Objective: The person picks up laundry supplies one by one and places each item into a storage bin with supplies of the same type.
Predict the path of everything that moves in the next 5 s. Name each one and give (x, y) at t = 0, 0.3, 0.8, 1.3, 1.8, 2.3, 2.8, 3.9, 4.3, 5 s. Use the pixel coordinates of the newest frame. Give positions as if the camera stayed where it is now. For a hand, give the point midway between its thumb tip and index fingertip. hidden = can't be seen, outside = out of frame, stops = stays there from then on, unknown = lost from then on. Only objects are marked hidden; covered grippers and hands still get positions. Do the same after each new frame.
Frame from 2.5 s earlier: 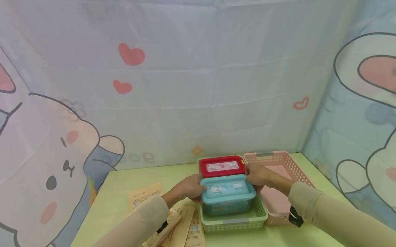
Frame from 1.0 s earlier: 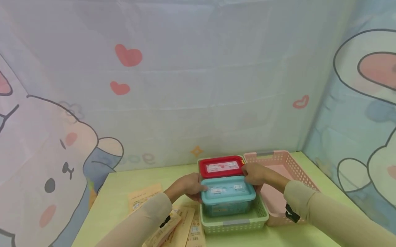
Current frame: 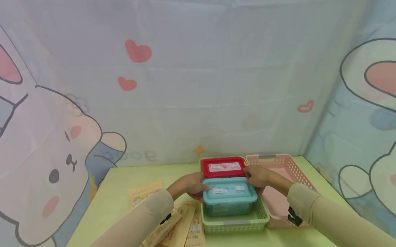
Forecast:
yellow printed pouch: (166, 225) (166, 225) (166, 225) (166, 225) (166, 225) (166, 225) (166, 225) (166, 225) (170, 218) (173, 217)
left hand: (208, 183) (209, 183) (208, 183) (202, 182) (191, 179) (174, 180) (156, 185) (143, 199) stops
right hand: (243, 178) (243, 178) (242, 178) (241, 178) (234, 172) (216, 174) (193, 179) (160, 196) (161, 200) (164, 198)

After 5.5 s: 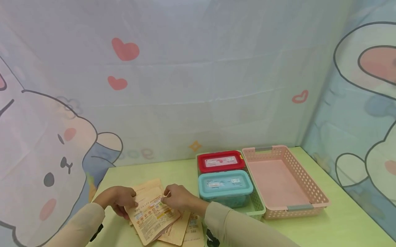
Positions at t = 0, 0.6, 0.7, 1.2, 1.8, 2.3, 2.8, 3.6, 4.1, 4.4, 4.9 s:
yellow printed pouch: (152, 215) (154, 215) (154, 214) (152, 209) (152, 201) (153, 198) (155, 190) (167, 172) (177, 166) (185, 158) (194, 148)
left hand: (140, 196) (144, 193) (144, 193) (146, 187) (144, 180) (144, 181) (148, 171) (155, 154) (161, 150) (169, 148) (178, 143)
right hand: (164, 193) (169, 189) (169, 188) (170, 187) (171, 184) (171, 181) (173, 175) (183, 160) (191, 153) (200, 146) (209, 138)

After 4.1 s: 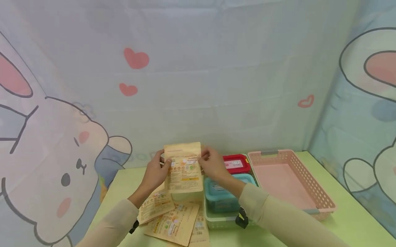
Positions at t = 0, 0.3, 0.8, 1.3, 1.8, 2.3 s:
yellow printed pouch: (184, 167) (192, 160) (201, 151) (206, 145) (214, 144) (222, 143)
left hand: (169, 152) (177, 151) (185, 146) (190, 141) (197, 142) (206, 142)
right hand: (198, 156) (206, 149) (214, 141) (220, 137) (228, 136) (235, 134)

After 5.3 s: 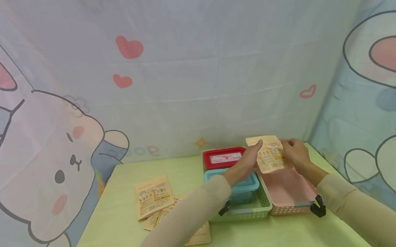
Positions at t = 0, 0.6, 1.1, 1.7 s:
yellow printed pouch: (268, 154) (274, 160) (278, 163) (279, 167)
left hand: (256, 142) (264, 145) (269, 146) (269, 149)
right hand: (278, 140) (284, 146) unknown

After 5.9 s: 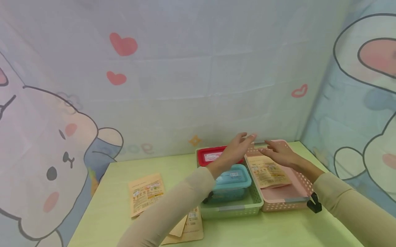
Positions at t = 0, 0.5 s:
left hand: (247, 133) (233, 134)

